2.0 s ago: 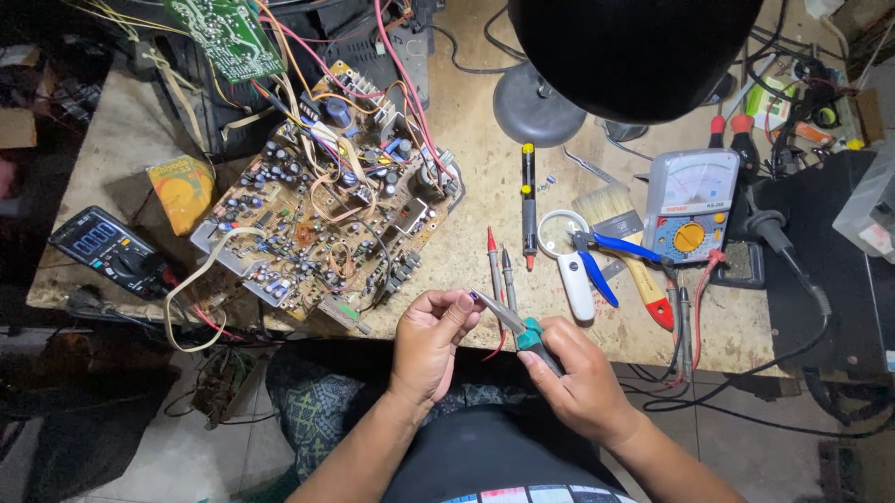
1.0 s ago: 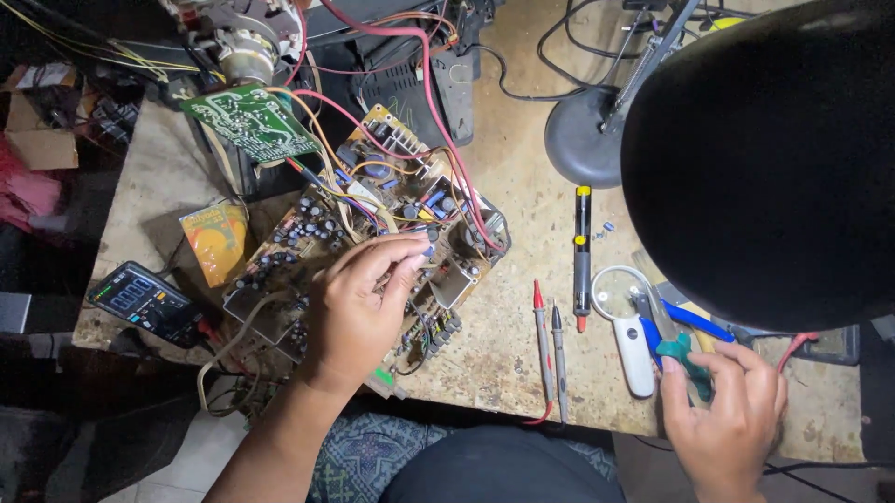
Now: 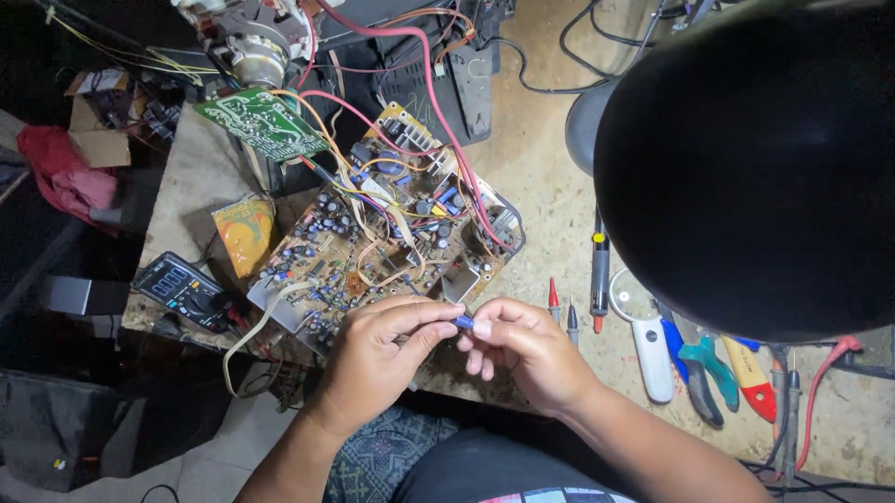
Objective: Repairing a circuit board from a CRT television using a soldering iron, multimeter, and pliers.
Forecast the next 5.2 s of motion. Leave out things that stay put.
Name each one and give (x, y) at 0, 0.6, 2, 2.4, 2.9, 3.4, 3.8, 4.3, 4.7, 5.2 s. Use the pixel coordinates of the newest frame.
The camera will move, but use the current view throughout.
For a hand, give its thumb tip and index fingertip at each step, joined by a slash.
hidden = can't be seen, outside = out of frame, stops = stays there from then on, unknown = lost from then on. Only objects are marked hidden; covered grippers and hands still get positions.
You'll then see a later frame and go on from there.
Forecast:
left hand: (452, 326)/(461, 311) (445, 330)/(452, 312) (458, 237)/(447, 250) (459, 241)/(449, 249) (457, 241)/(447, 251) (456, 234)/(447, 243) (461, 234)/(453, 238) (457, 240)/(449, 246) stops
right hand: (475, 328)/(472, 335) (469, 331)/(472, 337) (507, 284)/(516, 252) stops

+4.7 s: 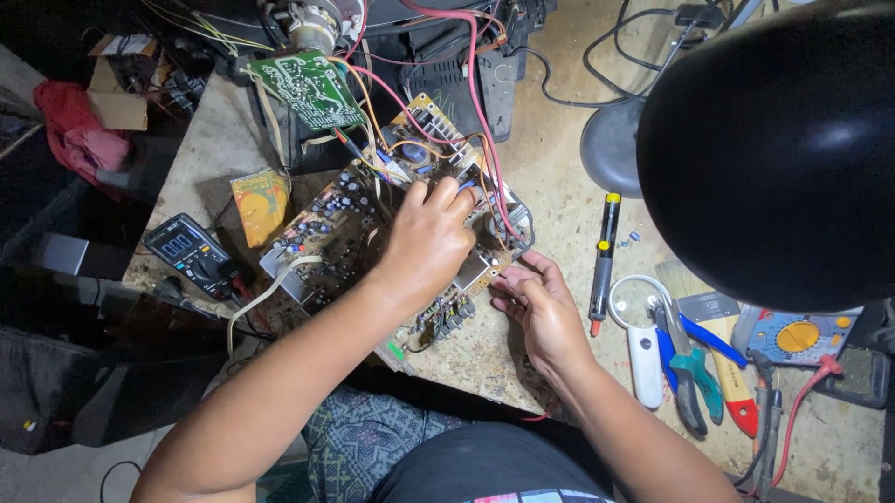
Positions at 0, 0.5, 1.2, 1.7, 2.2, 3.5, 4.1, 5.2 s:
large TV main circuit board: (393, 239) (392, 239) (392, 238) (391, 240) (391, 241) (392, 248) (386, 261) (380, 278)
left hand: (470, 230)/(462, 238) (472, 230)/(464, 242) (462, 246)/(455, 251) (465, 243)/(455, 249) (460, 243)/(454, 250) (309, 331)/(307, 328) (284, 326)/(288, 322) (268, 333)/(276, 338)
right hand: (512, 280)/(525, 254) (513, 280)/(524, 254) (512, 280)/(523, 254) (512, 280)/(524, 253) (512, 280)/(524, 253) (518, 170)/(505, 166) (505, 186)/(498, 178) (517, 238)/(522, 237)

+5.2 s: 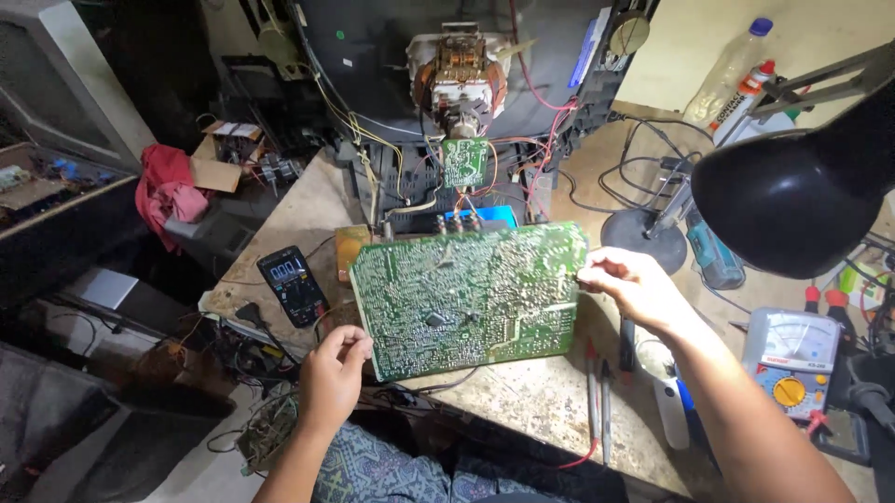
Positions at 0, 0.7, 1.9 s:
large TV main circuit board: (468, 302) (453, 272) (452, 265)
left hand: (364, 341)/(367, 348) (360, 306)/(358, 299) (313, 430)/(313, 416)
right hand: (580, 277)/(582, 278) (562, 254)/(560, 251) (868, 445)/(882, 449)

